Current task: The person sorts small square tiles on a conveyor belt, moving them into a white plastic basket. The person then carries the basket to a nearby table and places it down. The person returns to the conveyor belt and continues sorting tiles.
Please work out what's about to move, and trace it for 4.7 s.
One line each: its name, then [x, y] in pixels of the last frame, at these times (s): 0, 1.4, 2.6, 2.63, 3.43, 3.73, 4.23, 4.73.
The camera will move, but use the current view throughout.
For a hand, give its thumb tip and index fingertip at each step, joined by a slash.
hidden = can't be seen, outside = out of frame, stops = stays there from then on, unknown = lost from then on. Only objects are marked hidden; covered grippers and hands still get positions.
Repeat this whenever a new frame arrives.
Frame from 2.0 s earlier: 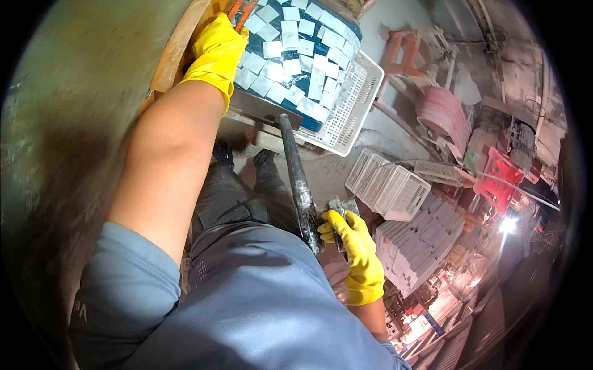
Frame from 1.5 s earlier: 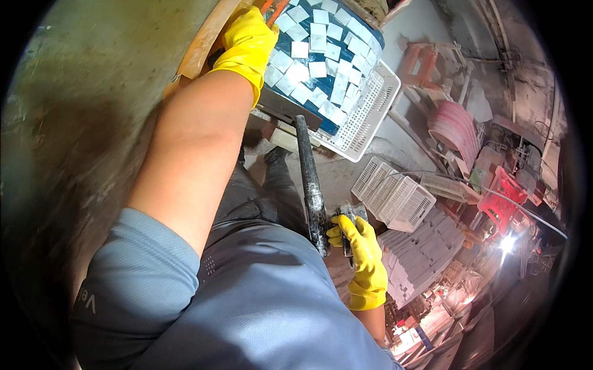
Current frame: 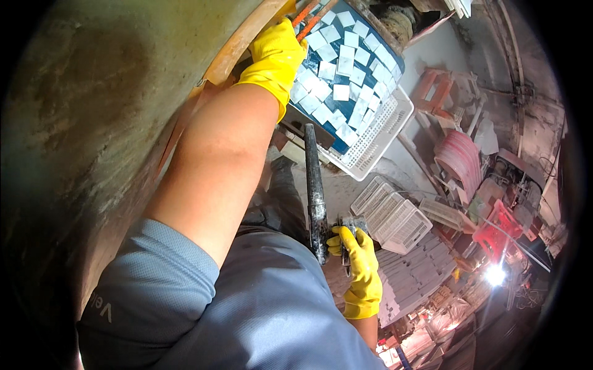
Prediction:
black handheld air blower with long nozzle: [328, 228] [316, 221] [334, 214] [335, 211] [420, 131] hidden hidden hidden
left hand: [304, 39]/[284, 22] [297, 35]/[278, 21] [273, 12]/[255, 4] [272, 12]/[255, 3] [277, 20]/[261, 2] [285, 23]/[263, 2] [286, 24]/outside [287, 19]/[266, 4]
right hand: [342, 229]/[336, 231] [334, 224]/[328, 226] [365, 208]/[353, 217] [366, 206]/[354, 215] [429, 141]/[433, 137] [511, 26]/[500, 20] unknown

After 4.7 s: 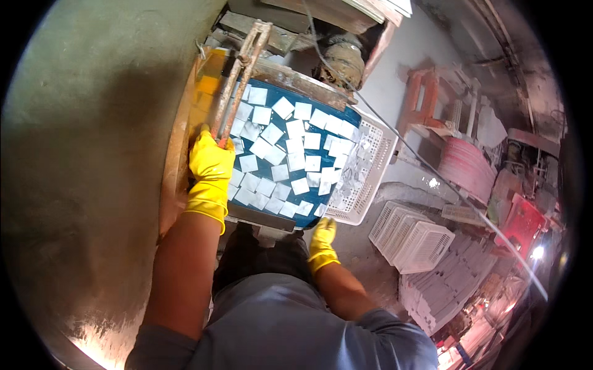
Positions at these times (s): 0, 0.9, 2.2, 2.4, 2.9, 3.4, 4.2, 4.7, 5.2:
left hand: [228, 140]/[209, 130] [235, 140]/[211, 121] [211, 290]/[209, 291] [179, 292]/[174, 290] [154, 288]/[152, 286] [136, 273]/[138, 272] [73, 243]/[75, 242] [72, 237]/[74, 237] [63, 227]/[66, 228]
right hand: [325, 216]/[331, 214] [315, 194]/[330, 195] [195, 260]/[187, 250] [119, 281]/[106, 266] [77, 209]/[59, 193] [46, 190]/[40, 174] [43, 173]/[50, 173] [22, 161]/[19, 156] [18, 145]/[12, 138]

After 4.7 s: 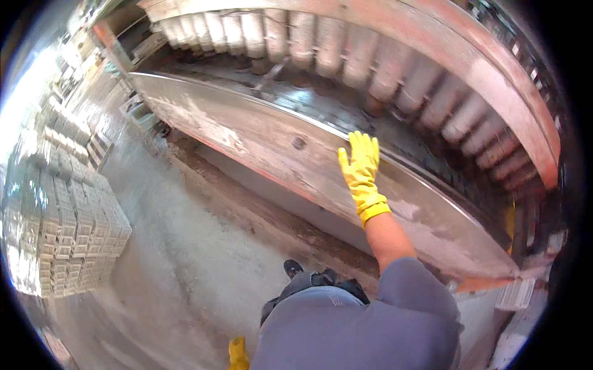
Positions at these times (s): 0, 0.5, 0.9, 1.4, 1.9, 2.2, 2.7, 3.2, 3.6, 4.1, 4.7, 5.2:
left hand: [244, 334]/[242, 335] [212, 310]/[213, 313] [136, 242]/[134, 243] [138, 195]/[139, 198] [137, 94]/[136, 87] [151, 73]/[151, 71] [151, 69]/[149, 70] stops
right hand: [343, 149]/[353, 134] [250, 111]/[255, 83] [240, 101]/[255, 95] [234, 109]/[249, 101] [216, 81]/[230, 81] [233, 84]/[246, 86] [240, 85]/[252, 89] [242, 86]/[255, 92] [239, 84]/[250, 90] [241, 81]/[254, 86] [235, 75]/[246, 83] [233, 76]/[244, 84]

